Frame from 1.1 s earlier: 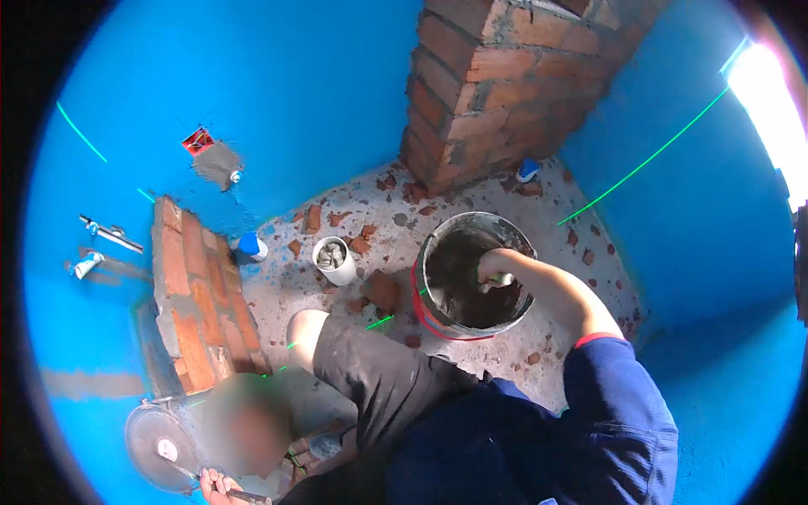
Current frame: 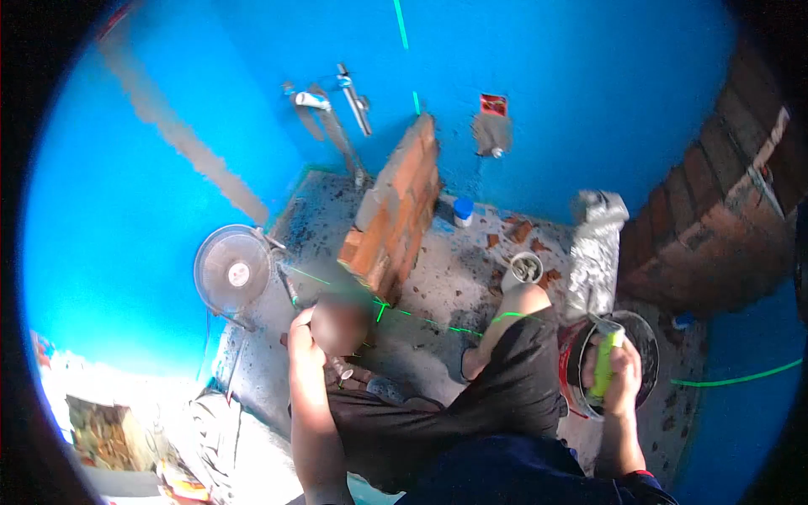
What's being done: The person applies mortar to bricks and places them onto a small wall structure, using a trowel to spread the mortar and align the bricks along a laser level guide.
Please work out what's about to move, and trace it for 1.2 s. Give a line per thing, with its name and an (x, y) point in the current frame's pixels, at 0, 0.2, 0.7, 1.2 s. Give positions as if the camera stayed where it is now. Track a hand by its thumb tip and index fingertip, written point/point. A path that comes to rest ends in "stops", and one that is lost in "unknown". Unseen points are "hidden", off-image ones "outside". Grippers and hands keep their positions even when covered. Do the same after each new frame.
trowel with yellow-green handle: (596, 280) (478, 245) (387, 242) (387, 255)
dark metal brick knife: (303, 322) (303, 322) (276, 325) (276, 326)
left hand: (315, 309)/(323, 307) (313, 311)/(318, 314) (298, 322)/(294, 337) (289, 315)/(290, 324)
right hand: (619, 350)/(597, 341) (491, 347)/(472, 329) (384, 299)/(384, 286) (370, 302)/(386, 294)

